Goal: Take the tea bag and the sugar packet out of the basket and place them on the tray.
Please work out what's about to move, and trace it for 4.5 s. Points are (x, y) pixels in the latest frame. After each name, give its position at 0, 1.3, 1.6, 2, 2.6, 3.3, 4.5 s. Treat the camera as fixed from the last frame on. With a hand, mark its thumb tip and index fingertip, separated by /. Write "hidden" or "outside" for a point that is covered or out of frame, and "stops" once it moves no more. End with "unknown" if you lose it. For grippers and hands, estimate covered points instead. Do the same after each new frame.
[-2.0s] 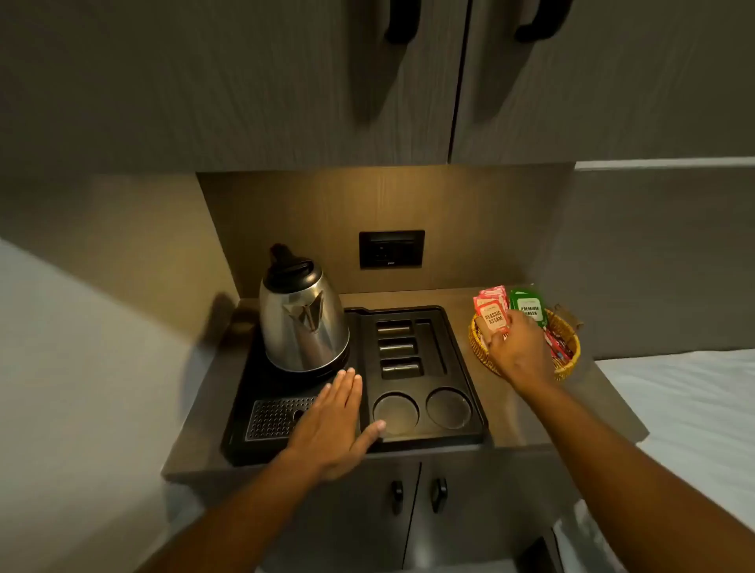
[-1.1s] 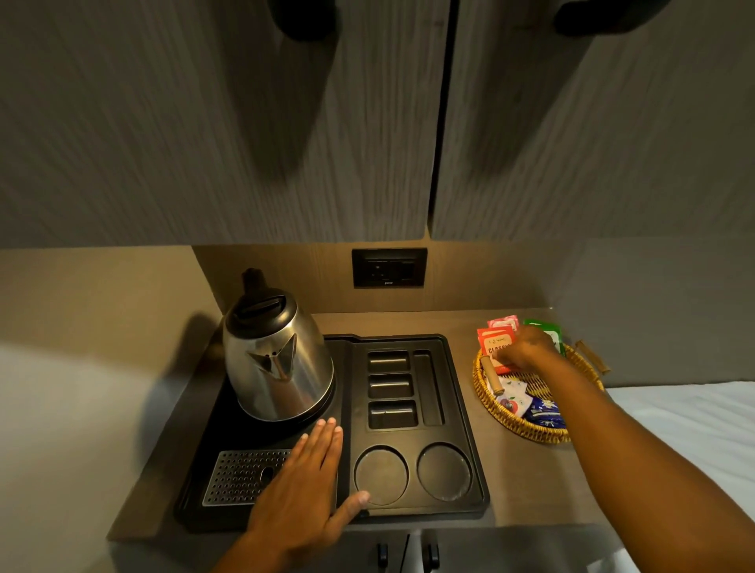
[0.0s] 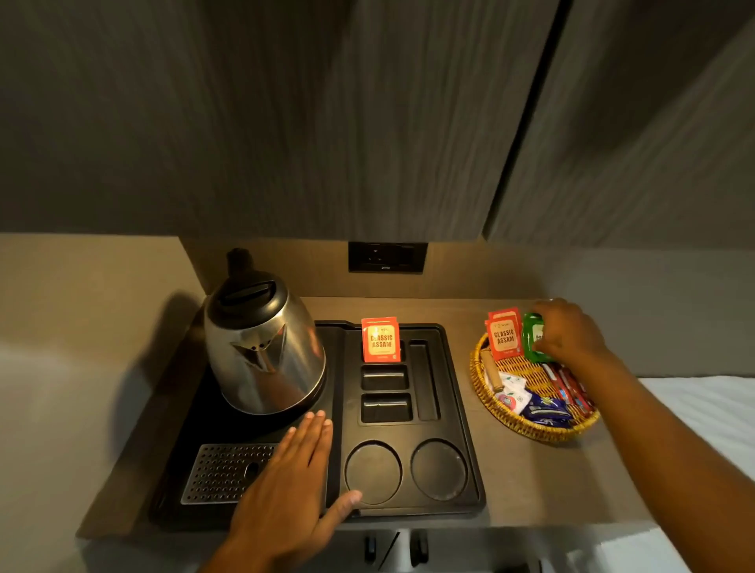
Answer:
green Premium Green tea bag: (534, 338) (377, 362) (387, 360) (382, 366) stops
white sugar packet: (512, 393) (512, 393) (512, 393) (512, 393) (513, 393) (390, 404) (391, 403)
right hand: (534, 348)/(536, 319) (383, 349)/(376, 344) (393, 346)/(386, 341) (441, 324)/(438, 304) (515, 394)/(515, 394) (414, 388)/(407, 368) (494, 351)/(500, 352)

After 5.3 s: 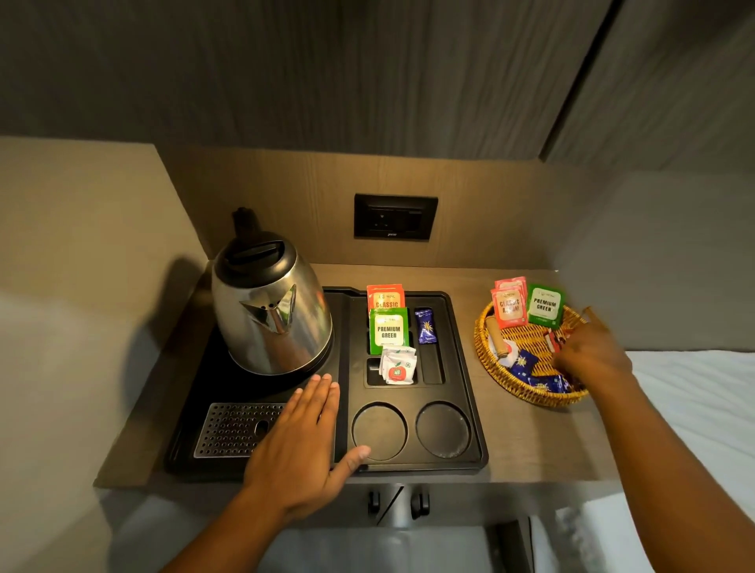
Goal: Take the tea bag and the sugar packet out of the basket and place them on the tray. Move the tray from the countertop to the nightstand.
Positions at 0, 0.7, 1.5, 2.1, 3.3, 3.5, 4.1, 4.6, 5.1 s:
orange Classic Assam tea bag: (386, 299) (386, 299) (384, 300) (390, 272) hidden hidden hidden outside outside
green Premium Green tea bag: (389, 330) (389, 330) (388, 331) (394, 309) hidden hidden hidden outside outside
white sugar packet: (398, 365) (398, 365) (397, 367) (407, 349) hidden hidden hidden outside outside
blue sachet: (426, 326) (426, 326) (422, 326) (436, 301) hidden hidden hidden outside outside
red coffee stick sachets: (557, 345) (429, 337) (423, 358) (438, 343) hidden hidden hidden outside outside
black tray: (335, 378) (335, 378) (334, 387) (330, 375) hidden hidden hidden outside outside
steel electric kettle: (270, 306) (270, 306) (271, 307) (246, 281) hidden hidden hidden outside outside
left hand: (365, 445)/(335, 380) (365, 445)/(336, 380) (208, 360)/(203, 385) (182, 344)/(185, 369) outside outside outside outside outside
right hand: (557, 356)/(572, 351) (419, 343)/(429, 349) (455, 352)/(455, 373) (483, 329)/(484, 349) unknown

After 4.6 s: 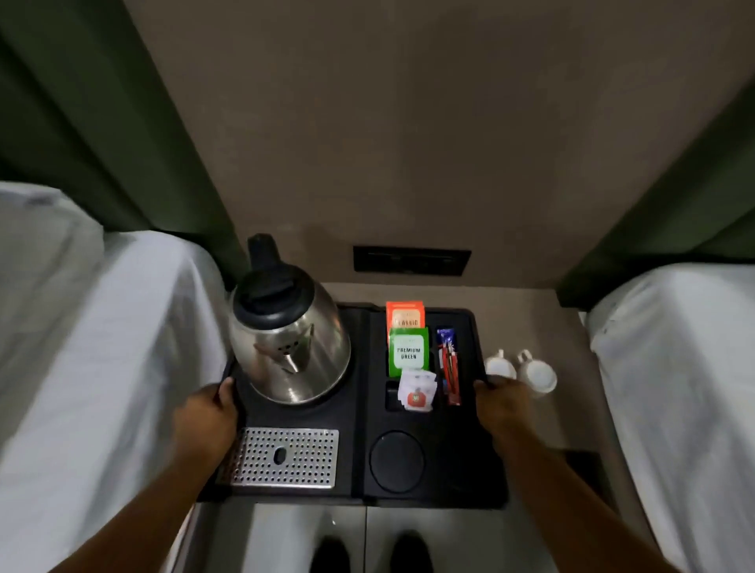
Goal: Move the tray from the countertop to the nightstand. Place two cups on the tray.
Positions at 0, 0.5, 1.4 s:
orange Classic Assam tea bag: (406, 317) (397, 300) (402, 298)
green Premium Green tea bag: (408, 351) (399, 325) (403, 322)
white sugar packet: (416, 390) (405, 355) (408, 349)
blue sachet: (446, 339) (427, 318) (430, 313)
red coffee stick sachets: (449, 373) (429, 344) (431, 338)
black tray: (357, 402) (360, 358) (364, 354)
steel electric kettle: (288, 334) (313, 309) (312, 306)
white cup: (499, 369) (499, 369) (470, 381)
white cup: (537, 376) (537, 376) (510, 375)
left hand: (226, 376)/(228, 402) (264, 345)/(265, 360) (469, 410)/(452, 362)
right hand: (476, 375)/(481, 384) (450, 347)/(453, 352) (479, 391)/(508, 363)

